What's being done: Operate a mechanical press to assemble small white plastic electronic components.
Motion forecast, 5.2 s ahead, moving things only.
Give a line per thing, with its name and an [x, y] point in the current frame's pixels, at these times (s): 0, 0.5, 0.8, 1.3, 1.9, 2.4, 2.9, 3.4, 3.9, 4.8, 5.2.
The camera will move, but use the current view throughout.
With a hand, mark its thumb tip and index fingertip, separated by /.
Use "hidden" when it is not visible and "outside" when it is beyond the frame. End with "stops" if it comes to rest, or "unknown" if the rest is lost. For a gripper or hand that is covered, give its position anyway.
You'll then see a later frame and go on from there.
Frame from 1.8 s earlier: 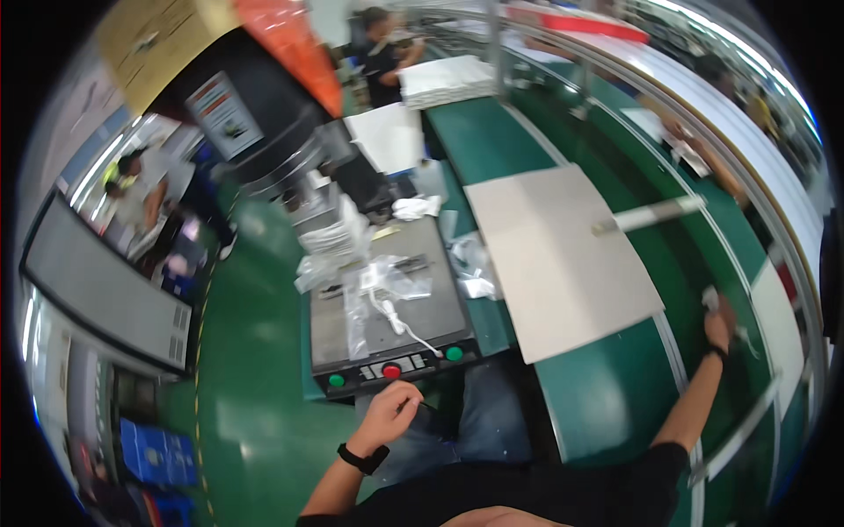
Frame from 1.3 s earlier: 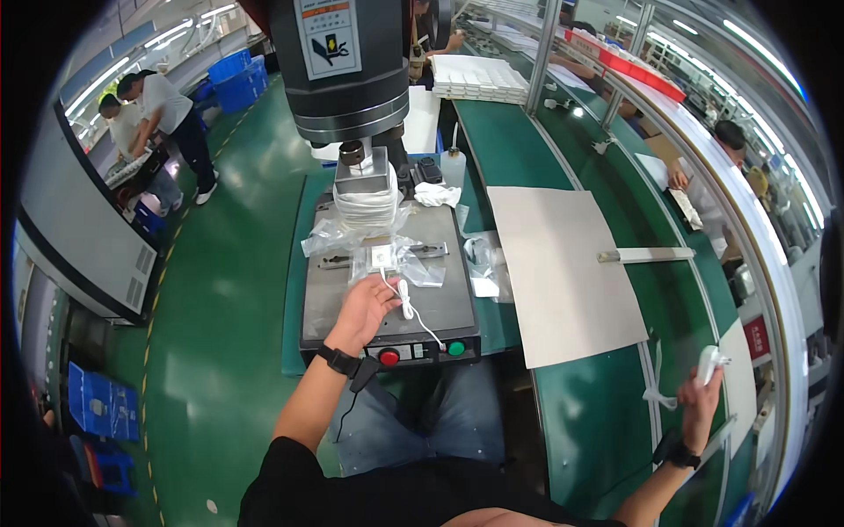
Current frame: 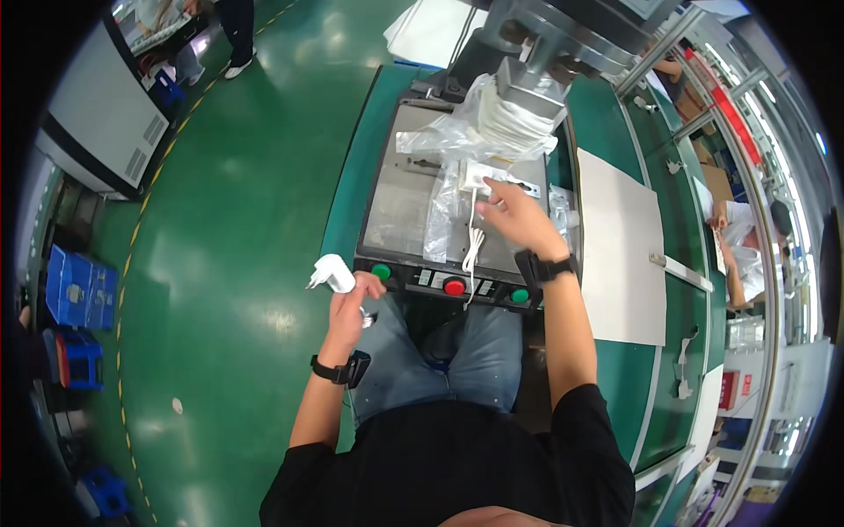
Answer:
white power adapter with cable: [335, 273] [332, 253] [434, 290] [713, 477] [631, 517] [631, 517] hidden hidden hidden hidden hidden
white power adapter with cable: [477, 177] [479, 178] [479, 178] [479, 178] [479, 178] [479, 178] [482, 207] [333, 293] [362, 251] [632, 351] [694, 496]
white power adapter with cable: [683, 389] [683, 389] [683, 389] [683, 389] [676, 409] [732, 381] [548, 242] [484, 177] [477, 176] stops
left hand: [358, 279]/[371, 297] [361, 258]/[371, 277] [451, 321]/[455, 305] [499, 372]/[515, 365] [475, 343]/[481, 340] [442, 201]/[451, 198] [463, 215]/[467, 232] [343, 314]/[356, 323] [370, 276]/[384, 276] [491, 351]/[503, 330] [477, 324]/[480, 332]
right hand: [484, 202]/[493, 190] [499, 292]/[498, 306] [448, 319]/[441, 281] [703, 480]/[716, 475] [679, 409]/[666, 416] [735, 382]/[735, 372] [559, 255]/[552, 260] [468, 196]/[477, 181] [486, 211]/[496, 192] [564, 345]/[577, 304] [680, 502]/[695, 499]

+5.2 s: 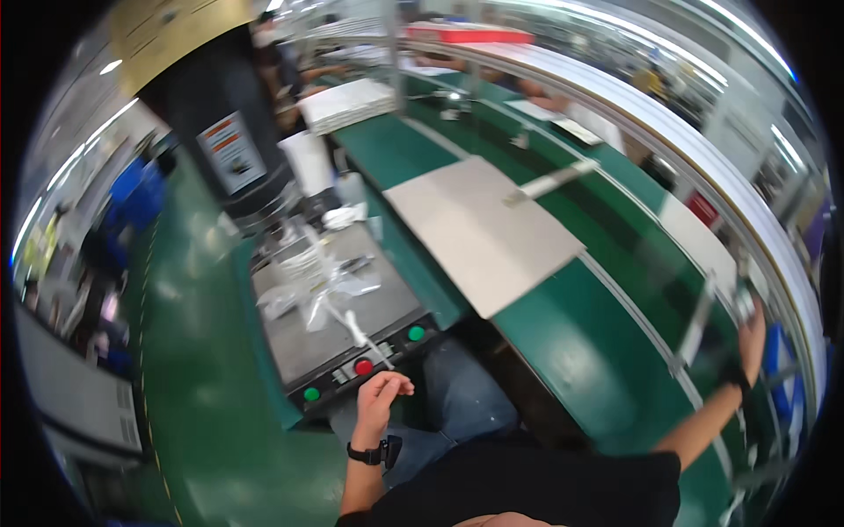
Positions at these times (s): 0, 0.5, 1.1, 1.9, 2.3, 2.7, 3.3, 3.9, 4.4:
white power adapter with cable: [744, 303] [708, 358] stops
left hand: [395, 379]/[405, 382] [328, 360]/[333, 364] [291, 353]/[297, 355] [306, 356]/[308, 358] stops
right hand: [744, 318]/[753, 300] [618, 235]/[614, 228] [461, 247]/[454, 249] [460, 243]/[454, 247] [460, 243]/[454, 247] [459, 245]/[453, 249] stops

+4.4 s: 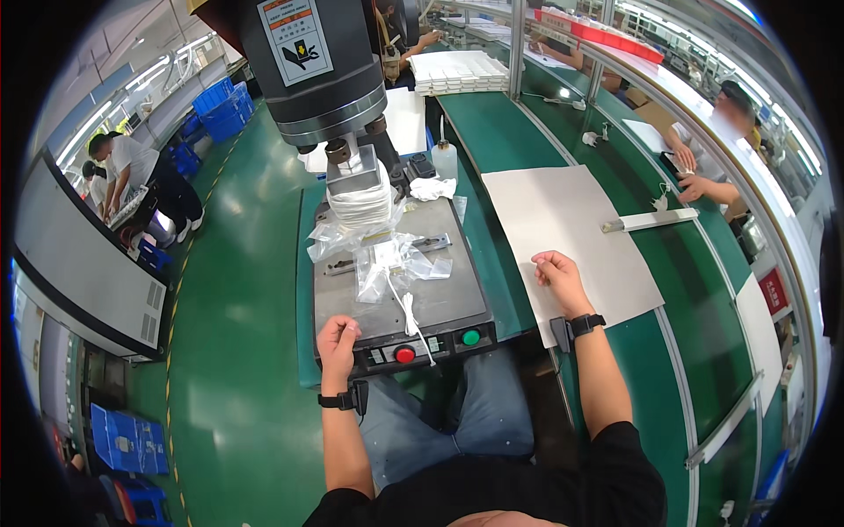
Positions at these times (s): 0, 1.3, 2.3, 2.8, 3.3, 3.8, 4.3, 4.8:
white power adapter with cable: [386, 254] [678, 384] [743, 506] [743, 506] [743, 506] hidden hidden hidden
left hand: [352, 324]/[354, 326] [358, 308]/[358, 309] [333, 297]/[333, 307] [314, 277]/[316, 285] [316, 282]/[319, 291] [325, 299]/[327, 304] stops
right hand: [540, 262]/[533, 262] [719, 395]/[708, 395] [584, 345]/[560, 320] [581, 303]/[554, 286] [566, 314]/[542, 296] [575, 412]/[579, 384] [536, 448]/[545, 391] [549, 452]/[554, 415]

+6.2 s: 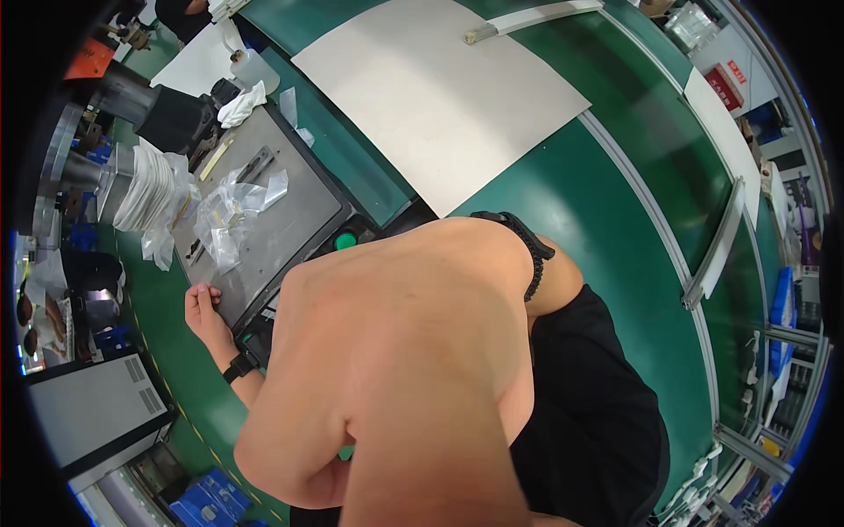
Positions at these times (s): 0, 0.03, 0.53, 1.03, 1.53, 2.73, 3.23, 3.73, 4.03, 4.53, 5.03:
right hand: [410, 475]/[306, 526] [411, 475]/outside [412, 490]/outside [409, 491]/outside [449, 480]/outside [449, 489]/outside [434, 504]/[362, 502] [452, 515]/[411, 487] [438, 499]/[421, 476] [445, 484]/[434, 467] [450, 492]/outside

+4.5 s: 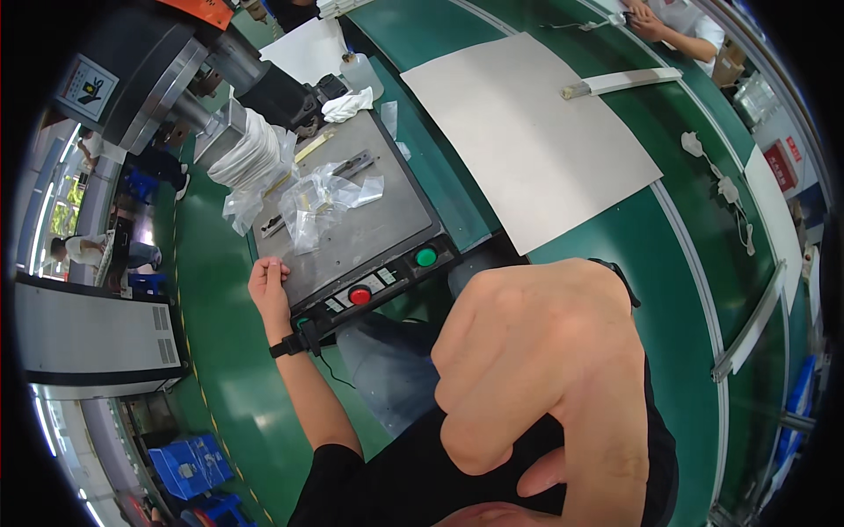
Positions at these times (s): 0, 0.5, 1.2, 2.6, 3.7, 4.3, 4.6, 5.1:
right hand: [516, 465]/[516, 445] [526, 468]/[535, 514] [530, 493]/[534, 453] outside unknown

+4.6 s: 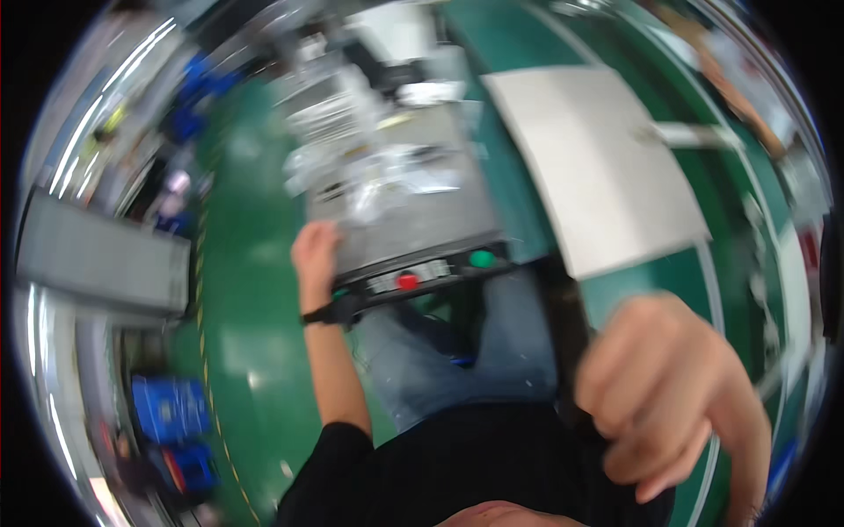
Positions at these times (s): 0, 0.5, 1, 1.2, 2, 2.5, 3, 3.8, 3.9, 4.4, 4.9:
white power adapter with cable: hidden hidden hidden hidden [769, 294] [389, 162] [381, 169] [370, 176] stops
white power adapter with cable: [758, 287] [758, 287] [758, 287] [758, 287] [758, 287] [758, 287] [758, 287] [758, 287] [758, 287] [758, 287] [762, 327]
left hand: [325, 228]/[329, 234] [317, 227]/[321, 232] [338, 231]/[339, 232] [346, 227]/[346, 229] [390, 232]/[378, 192] [372, 374]/[374, 353] [379, 365]/[384, 355] [339, 302]/[347, 295] [335, 305]/[345, 299] [371, 315]/[386, 310] [368, 237]/[369, 223]
right hand: [634, 482]/[665, 500] [807, 302]/[798, 314] [769, 329]/[777, 330] [770, 315]/[782, 309] [759, 283]/[756, 250] [378, 169]/[390, 151] [390, 181]/[392, 157] [473, 244]/[469, 258] [454, 247]/[458, 258] [788, 343]/[792, 332] [757, 328]/[763, 320]

